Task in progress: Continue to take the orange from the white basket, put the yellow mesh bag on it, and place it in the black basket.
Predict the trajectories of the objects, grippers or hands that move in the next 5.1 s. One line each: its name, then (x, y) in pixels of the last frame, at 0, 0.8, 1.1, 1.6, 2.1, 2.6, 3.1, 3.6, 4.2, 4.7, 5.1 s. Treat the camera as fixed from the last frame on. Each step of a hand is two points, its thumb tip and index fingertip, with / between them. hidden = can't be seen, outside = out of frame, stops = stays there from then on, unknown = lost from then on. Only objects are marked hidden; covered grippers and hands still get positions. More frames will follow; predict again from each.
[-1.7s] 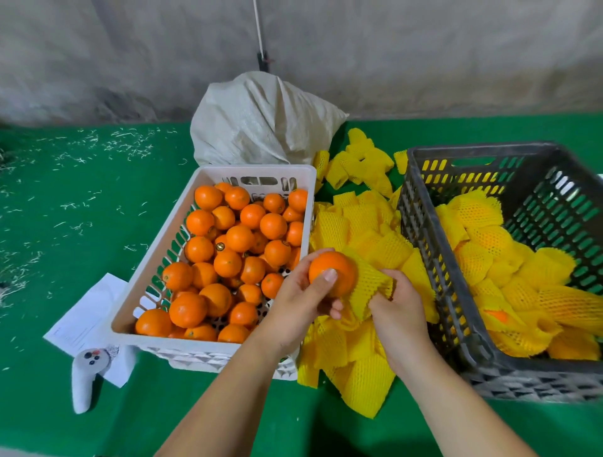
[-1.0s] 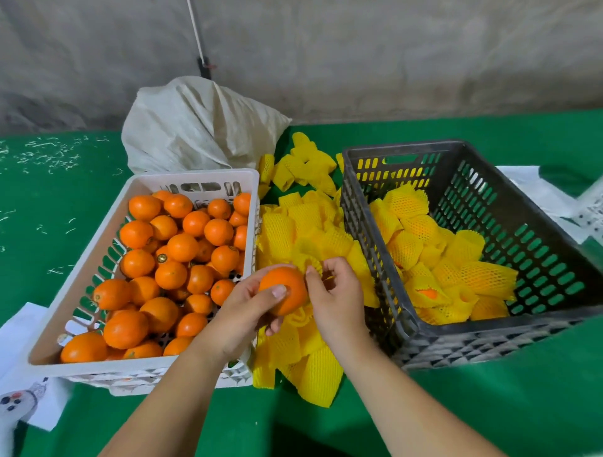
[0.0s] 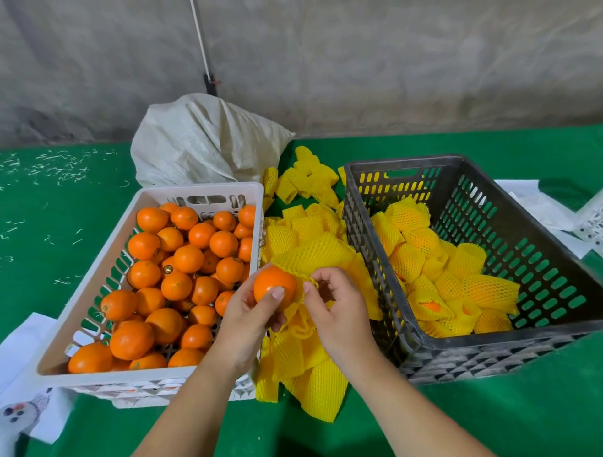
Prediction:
orange: (274, 286) (294, 312) (282, 304) (261, 291) (272, 300) (262, 296) (273, 298) (409, 222) (426, 267) stops
yellow mesh sleeve: (311, 261) (306, 277) (287, 271) (264, 275) (271, 290) (262, 291) (273, 295) (409, 217) (426, 266) stops
yellow mesh sleeve: hidden hidden hidden hidden hidden hidden hidden hidden (288, 305) (282, 288) (272, 286)
left hand: (280, 286)/(275, 266) (315, 314)/(298, 278) (285, 297)/(276, 271) (280, 299)/(260, 273) (299, 314)/(272, 266) (282, 311)/(258, 271) (289, 310)/(256, 263) (272, 303)/(261, 271) (257, 291)/(262, 280) (241, 308)/(222, 264) (244, 292)/(226, 268)
right hand: (306, 283)/(308, 279) (316, 296)/(308, 288) (302, 307)/(291, 285) (292, 308)/(279, 283) (306, 295)/(290, 280) (295, 310)/(293, 266) (252, 321)/(286, 278) (377, 237)/(405, 228) (308, 300)/(302, 289) (289, 290)/(286, 285) (276, 286)/(278, 263)

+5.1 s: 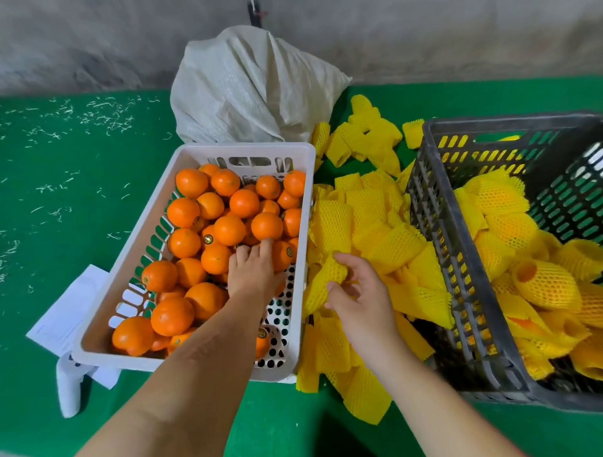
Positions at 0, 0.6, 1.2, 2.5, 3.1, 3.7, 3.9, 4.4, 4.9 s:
orange: (278, 255) (281, 239) (324, 284) (323, 285) (323, 278) (337, 282) (335, 278) (341, 283) (390, 281)
yellow mesh sleeve: (324, 283) (334, 278) (374, 269) (351, 257) (344, 249) (345, 255) (339, 256) (344, 266) (387, 268)
left hand: (286, 270)/(268, 243) (287, 246)/(260, 216) (320, 288)/(328, 259) (354, 298)/(320, 248) (349, 296)/(325, 260) (358, 307)/(331, 262) (351, 302)/(324, 260) (363, 317)/(324, 263) (349, 306)/(356, 296)
right hand: (328, 281)/(332, 255) (363, 280)/(355, 269) (381, 274)/(398, 264) (362, 291)/(361, 283) (353, 306)/(350, 281) (368, 303)/(350, 280) (366, 305)/(369, 263) (387, 306)/(393, 274) (375, 306)/(408, 253)

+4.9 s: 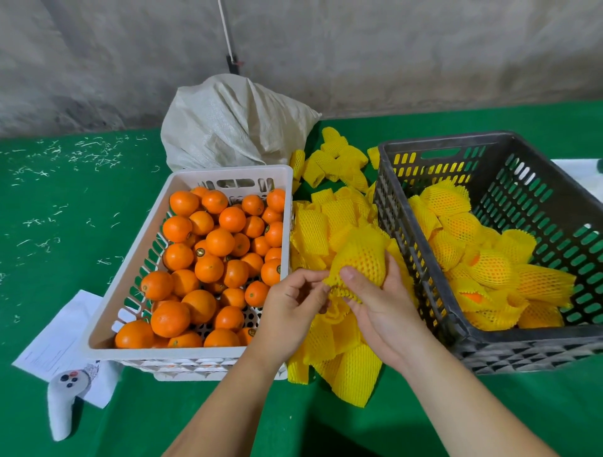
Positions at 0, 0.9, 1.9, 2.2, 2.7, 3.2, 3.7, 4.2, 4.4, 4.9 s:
orange: (360, 267) (450, 261) stops
yellow mesh sleeve: (359, 261) (449, 257) stops
orange: (272, 272) (272, 272) (272, 272) (269, 258) (315, 253) (328, 276) (325, 286) (315, 278) (306, 273) (311, 269)
yellow mesh sleeve: hidden hidden (335, 250) (326, 246) (337, 242) (344, 243) (342, 245) (339, 245) (325, 247) (321, 244)
left hand: (326, 284)/(330, 275) (323, 265)/(329, 258) (272, 299)/(269, 277) (275, 276)/(262, 250) (323, 268)/(320, 246) (333, 279)/(335, 267) (329, 288)/(332, 269) (336, 282)/(303, 238) (325, 281)/(305, 239) (330, 275)/(309, 240)
right hand: (343, 274)/(369, 238) (341, 262)/(343, 233) (347, 238)/(332, 227) (338, 222)/(339, 227) (327, 247)/(332, 238) (346, 261)/(347, 263) (345, 260)/(348, 252) (340, 262)/(337, 255) (332, 274)/(325, 263) (330, 279)/(317, 266)

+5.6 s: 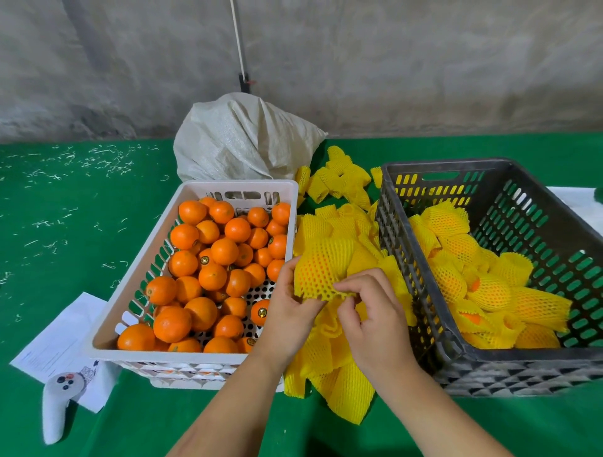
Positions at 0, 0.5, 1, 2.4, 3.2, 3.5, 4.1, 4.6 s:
orange: (318, 277) (320, 275) (321, 277) (433, 228) (470, 258) stops
yellow mesh sleeve: (323, 267) (321, 271) (322, 279) (436, 225) (468, 255) stops
orange: (261, 312) (261, 312) (261, 312) (261, 312) (269, 322) (272, 326) (274, 251) (306, 275)
yellow mesh sleeve: hidden hidden hidden hidden (350, 286) (348, 292) (325, 257) (340, 262)
left hand: (331, 287)/(314, 257) (333, 292)/(313, 259) (335, 298)/(308, 256) (324, 286)/(326, 269) (271, 327)/(269, 290) (263, 336)/(270, 300) (275, 240)/(271, 236) (318, 282)/(315, 257)
right hand: (348, 294)/(337, 283) (351, 295)/(342, 265) (343, 305)/(347, 258) (399, 218)/(413, 200) (355, 284)/(339, 257) (350, 276)/(344, 267) (345, 251)/(334, 254) (342, 267)/(339, 271)

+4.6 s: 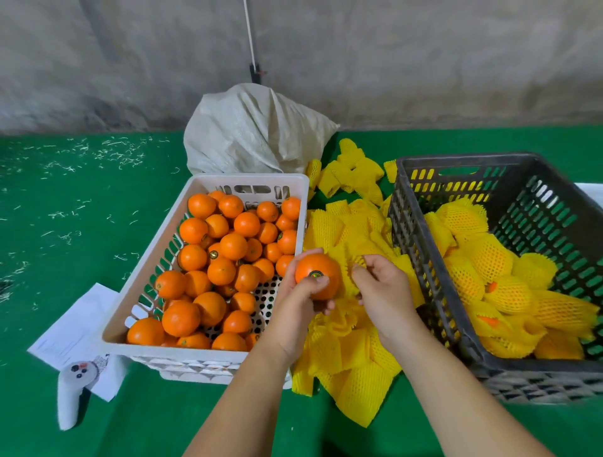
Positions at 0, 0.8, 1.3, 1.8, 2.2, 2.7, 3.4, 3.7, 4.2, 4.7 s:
orange: (318, 276) (338, 288) (332, 288) (340, 281) (309, 272) (315, 281) (313, 272) (337, 284) (400, 267) (462, 250)
yellow mesh sleeve: (352, 261) (347, 251) (348, 262) (338, 257) (312, 257) (315, 270) (314, 270) (337, 280) (465, 250) (465, 250)
left hand: (330, 282)/(326, 256) (353, 302)/(324, 257) (345, 290)/(348, 273) (352, 301)/(330, 260) (316, 279)/(302, 262) (334, 285)/(322, 258) (334, 293)/(299, 254) (351, 310)/(322, 259) (325, 283)/(310, 254) (270, 292)/(268, 269)
right hand: (354, 266)/(351, 270) (365, 280)/(355, 265) (354, 293)/(344, 275) (370, 272)/(360, 251) (345, 291)/(340, 263) (334, 296)/(337, 255) (349, 301)/(341, 289) (312, 302)/(341, 263) (432, 268)/(488, 240) (354, 332)/(365, 296)

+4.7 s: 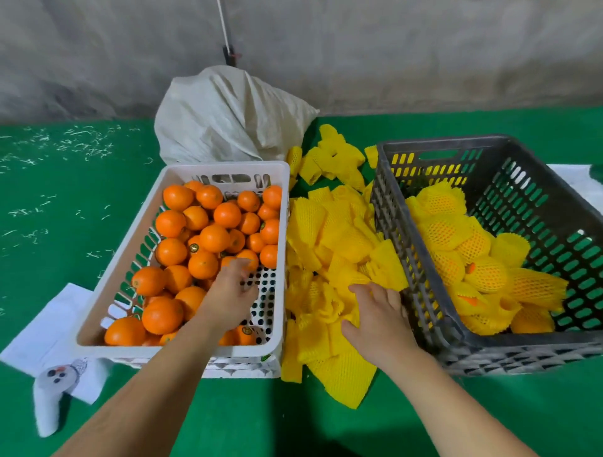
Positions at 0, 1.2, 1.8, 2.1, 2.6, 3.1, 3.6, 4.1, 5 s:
orange: (244, 335) (243, 322) (344, 295) (347, 304) (326, 309) (326, 299) (322, 289) (305, 273) (447, 223)
yellow mesh sleeve: (349, 280) (318, 288) (347, 253) (351, 259) (347, 254) (335, 255) (327, 259) (317, 258) (446, 214)
left hand: (256, 284)/(252, 260) (269, 318)/(263, 299) (335, 285)/(334, 264) (338, 295)/(343, 280) (330, 287)/(341, 273) (334, 292)/(310, 247) (336, 289)/(317, 249) (316, 276)/(298, 249) (289, 260)/(275, 238)
right hand: (341, 318)/(351, 283) (325, 303)/(322, 288) (348, 271)/(350, 251) (353, 270)/(355, 261) (352, 253)/(359, 274) (353, 274)/(349, 261) (352, 279)/(335, 257) (335, 295)/(327, 283) (424, 236)/(495, 203)

